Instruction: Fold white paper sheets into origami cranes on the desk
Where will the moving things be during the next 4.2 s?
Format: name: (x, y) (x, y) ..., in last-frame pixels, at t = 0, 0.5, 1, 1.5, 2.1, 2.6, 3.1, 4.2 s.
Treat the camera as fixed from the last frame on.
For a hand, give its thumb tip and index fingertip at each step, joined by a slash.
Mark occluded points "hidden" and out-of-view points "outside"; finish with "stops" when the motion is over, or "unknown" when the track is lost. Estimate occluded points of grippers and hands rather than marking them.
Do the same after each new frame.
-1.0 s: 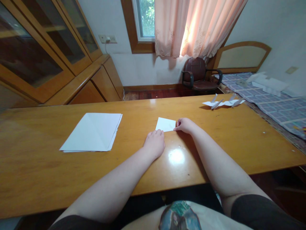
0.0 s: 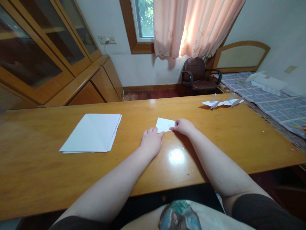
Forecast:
left hand: (161, 138)/(164, 134) (155, 139)/(155, 137) (154, 131)/(153, 132) (156, 131)/(155, 130) (156, 132)/(155, 129) (158, 132)/(162, 128) (162, 136)/(161, 128) (161, 136)/(163, 134)
right hand: (170, 129)/(176, 128) (170, 130)/(176, 128) (170, 130)/(176, 129) (170, 130)/(176, 128) (170, 130)/(176, 129) (171, 129)/(176, 128) (168, 130)/(167, 125) (168, 129)/(170, 125)

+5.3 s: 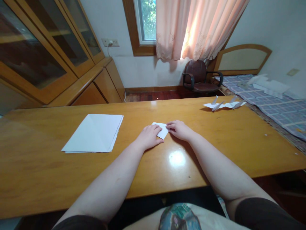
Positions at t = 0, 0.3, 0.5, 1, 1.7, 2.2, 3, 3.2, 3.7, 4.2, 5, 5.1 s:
left hand: (163, 142)/(163, 130) (164, 138)/(163, 138) (161, 132)/(160, 135) (156, 129)/(156, 131) (172, 145)/(167, 132) (172, 145)/(164, 129) (172, 146)/(164, 129) (172, 146)/(165, 129) (171, 146)/(164, 129) (171, 145)/(164, 129) (173, 143)/(167, 128) (173, 143)/(167, 128)
right hand: (168, 130)/(165, 129) (168, 131)/(166, 130) (167, 134)/(166, 130) (167, 128)/(168, 129) (166, 127)/(168, 128) (166, 127)/(168, 128) (167, 128)/(168, 128) (166, 128)/(167, 128) (170, 126)/(172, 127) stops

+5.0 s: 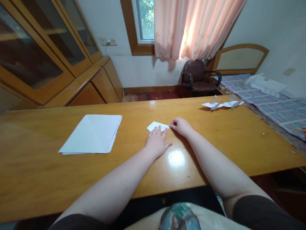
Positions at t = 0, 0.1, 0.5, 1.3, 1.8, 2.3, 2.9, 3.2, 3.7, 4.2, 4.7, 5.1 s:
left hand: (172, 143)/(166, 128) (172, 143)/(166, 128) (172, 143)/(168, 128) (172, 143)/(167, 128) (172, 143)/(168, 128) (172, 142)/(167, 128) (172, 143)/(166, 127) (161, 130)/(160, 125) (159, 128)/(159, 123) (157, 125)/(156, 125) (156, 125)/(156, 125) (156, 125)/(160, 122)
right hand: (170, 126)/(172, 127) (170, 126)/(172, 127) (169, 125)/(172, 126) (171, 126)/(173, 126) (170, 125)/(172, 124) (173, 124)/(172, 124) (169, 126)/(170, 125) (169, 126)/(166, 125) stops

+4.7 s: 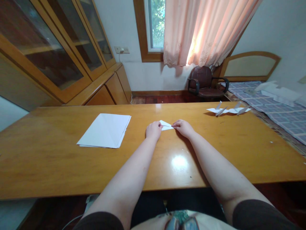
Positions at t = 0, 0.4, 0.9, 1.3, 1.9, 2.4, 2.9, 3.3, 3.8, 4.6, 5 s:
left hand: (162, 126)/(161, 127) (162, 127)/(165, 124) (173, 138)/(169, 125) (174, 137)/(170, 125) (174, 138)/(169, 125) (173, 137)/(165, 124) (173, 137)/(164, 123) (173, 138)/(171, 126) (166, 133)/(165, 125) (160, 129)/(160, 127) (160, 129)/(160, 128)
right hand: (174, 127)/(172, 127) (174, 127)/(171, 127) (173, 127)/(171, 128) (171, 128)/(172, 128) (171, 127)/(172, 127) (172, 126)/(172, 127) (174, 127)/(172, 126) (173, 127)/(171, 126) (173, 127)/(171, 126) (171, 132)/(170, 132) (169, 132)/(166, 133)

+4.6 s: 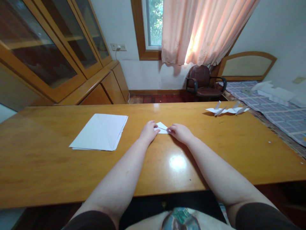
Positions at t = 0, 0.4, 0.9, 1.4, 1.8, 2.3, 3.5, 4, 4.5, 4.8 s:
left hand: (158, 130)/(158, 128) (158, 129)/(158, 128) (158, 128)/(157, 129) (158, 128)/(157, 129) (158, 127)/(158, 127) (163, 132)/(163, 133) (166, 140)/(162, 127) (166, 139)/(158, 126) unknown

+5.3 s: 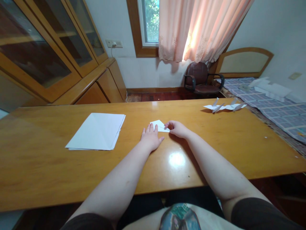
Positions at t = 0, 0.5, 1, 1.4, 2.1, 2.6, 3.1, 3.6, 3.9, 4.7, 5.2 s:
small folded white origami paper: (160, 127) (160, 126) (161, 127) (161, 126) (159, 126) (160, 127) (161, 127) (162, 129) (163, 131) (166, 132) (166, 134)
left hand: (164, 137)/(157, 125) (164, 137)/(157, 125) (163, 130)/(157, 126) (163, 131)/(156, 126) (151, 124)/(149, 119) (160, 133)/(159, 122) (156, 129)/(157, 126) (159, 129)/(157, 124) (160, 130)/(160, 125) (164, 128)/(164, 125) (163, 127)/(163, 124)
right hand: (172, 133)/(165, 129) (171, 127)/(168, 126) (167, 131)/(168, 129) (167, 131)/(168, 129) (168, 130)/(166, 129) (166, 134)/(165, 131) (165, 134)/(165, 136) (167, 130)/(164, 125) (166, 130)/(166, 121) (167, 127)/(168, 125) (168, 127)/(167, 125)

